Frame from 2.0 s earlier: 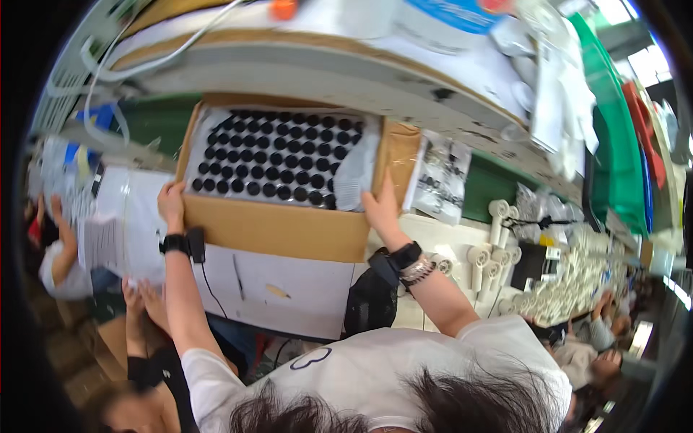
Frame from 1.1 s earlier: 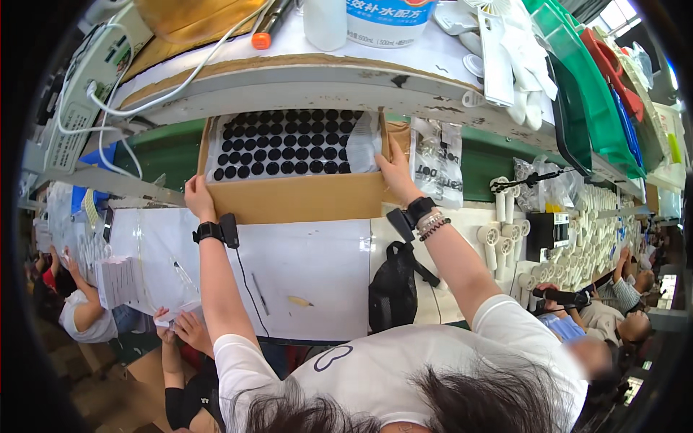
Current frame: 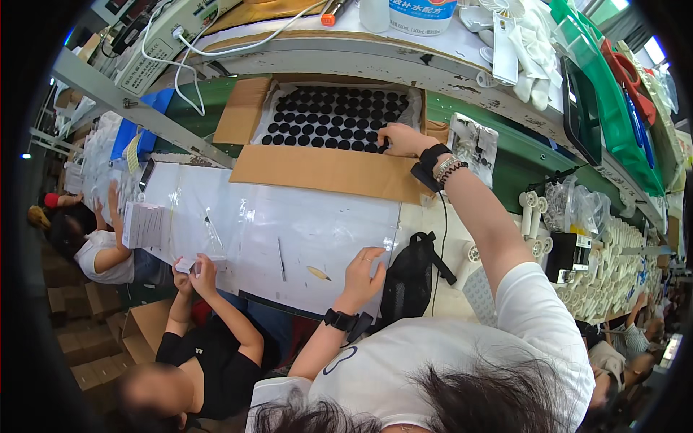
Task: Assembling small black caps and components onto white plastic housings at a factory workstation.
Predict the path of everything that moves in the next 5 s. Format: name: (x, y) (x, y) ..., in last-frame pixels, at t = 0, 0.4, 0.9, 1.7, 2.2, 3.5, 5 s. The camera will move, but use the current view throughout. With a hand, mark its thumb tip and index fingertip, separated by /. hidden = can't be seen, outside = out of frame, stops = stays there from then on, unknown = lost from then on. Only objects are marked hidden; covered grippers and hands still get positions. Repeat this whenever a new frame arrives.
left hand: (382, 264)/(383, 251) (384, 273)/(386, 264) (388, 269)/(390, 262) (359, 151)/(359, 144) (358, 152)/(352, 160) (359, 153)/(355, 154) (400, 217)/(402, 200)
right hand: (388, 153)/(384, 144) (387, 153)/(385, 144) (387, 151)/(387, 145) (389, 149)/(388, 147) (391, 149)/(389, 147) (439, 138)/(447, 145) (407, 152)/(398, 147)

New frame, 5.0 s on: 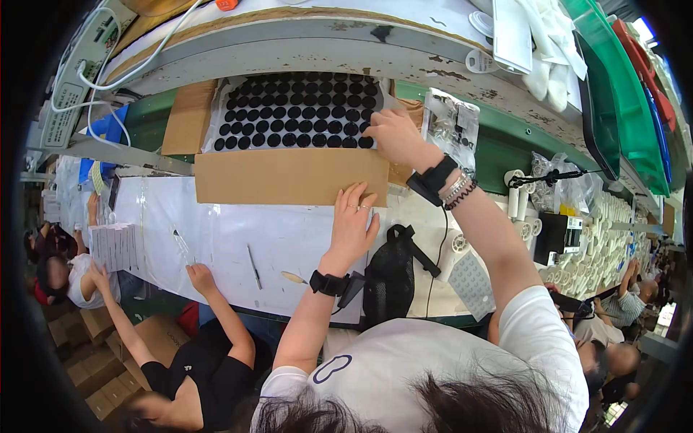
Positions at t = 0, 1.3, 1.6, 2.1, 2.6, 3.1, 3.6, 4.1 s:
left hand: (373, 216)/(374, 197) (340, 155)/(342, 144) (342, 145)/(342, 137) stops

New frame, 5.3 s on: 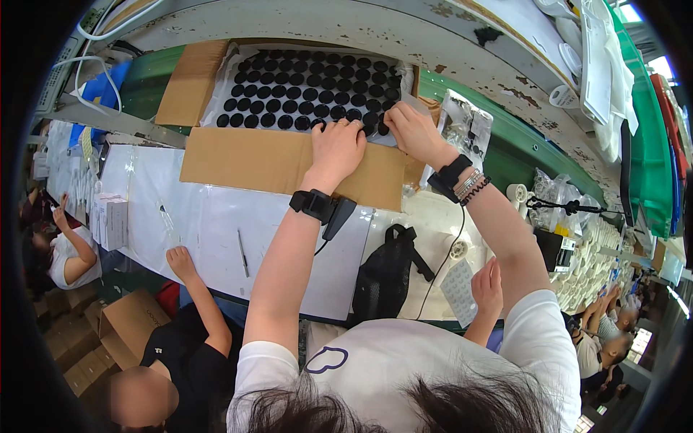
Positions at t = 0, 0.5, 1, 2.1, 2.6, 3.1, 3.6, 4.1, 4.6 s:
right hand: (390, 124)/(391, 121) (394, 124)/(395, 120) (386, 131)/(389, 131) (391, 129)/(392, 126) (391, 131)/(390, 126) (395, 132)/(388, 122) (382, 137)/(384, 124) stops

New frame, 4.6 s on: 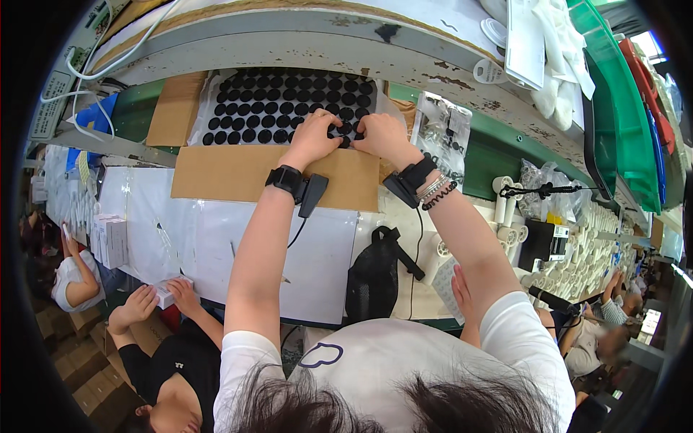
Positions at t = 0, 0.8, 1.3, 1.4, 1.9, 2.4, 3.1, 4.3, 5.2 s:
small round black cap: (360, 135) (361, 134) (365, 135) (365, 134) (367, 135) (423, 168) (491, 282) (519, 295) (517, 330)
white plastic fan housing: (443, 250) (443, 250) (443, 250) (443, 250) (443, 250) (443, 250) (443, 250) (469, 276) (511, 333)
right hand: (356, 145)/(363, 133) (358, 145)/(369, 134) (361, 144)/(372, 133) (361, 145)/(371, 133) (367, 145)/(376, 131) (421, 177)/(428, 160) (483, 288)/(494, 278) (522, 302)/(515, 287) (515, 338)/(519, 318)

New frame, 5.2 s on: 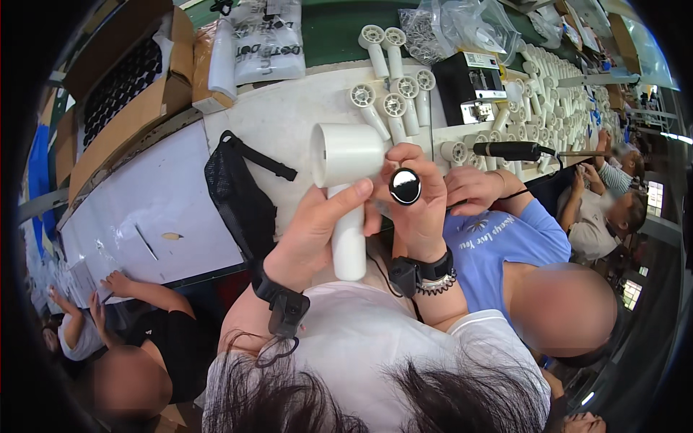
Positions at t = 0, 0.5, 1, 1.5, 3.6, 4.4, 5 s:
small round black cap: (405, 185) (383, 208) (373, 208) (378, 215) (360, 210) (366, 278) (374, 272)
white plastic fan housing: (346, 182) (338, 196) (319, 195) (312, 202) hidden (350, 235) (334, 242)
left hand: (368, 183)/(376, 174) (357, 201)/(370, 179) (361, 219)/(352, 176) (370, 235)/(350, 179) unknown
right hand: (403, 200)/(400, 162) (386, 228)/(379, 185) (375, 240)/(394, 184) (372, 229)/(388, 200) (367, 226)/(372, 197) (386, 276)/(373, 269) (376, 287)/(363, 291)

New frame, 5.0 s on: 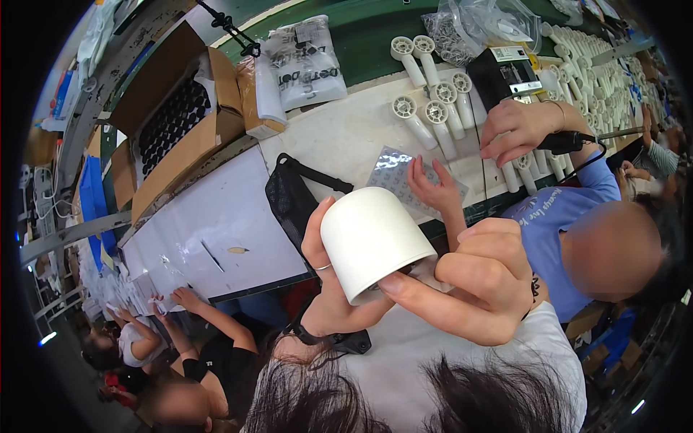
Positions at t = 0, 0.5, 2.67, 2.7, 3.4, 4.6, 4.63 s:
small round black cap: (403, 271) (393, 244) (379, 193) (379, 195) (371, 230) (374, 246) (370, 240)
white plastic fan housing: (376, 247) (381, 226) (363, 206) (362, 208) (349, 228) (344, 225) (344, 223)
left hand: (405, 271)/(345, 204) (403, 266)/(338, 183) (391, 229)/(325, 174) (390, 230)/(324, 176) (385, 250)/(305, 206) (370, 251)/(325, 215) (372, 246)/(319, 209)
right hand: (410, 285)/(387, 285) (411, 257)/(400, 237) (387, 210)/(387, 175) (387, 212)/(386, 177) (384, 245)/(381, 207) (364, 261)/(340, 199) (362, 252)/(339, 192)

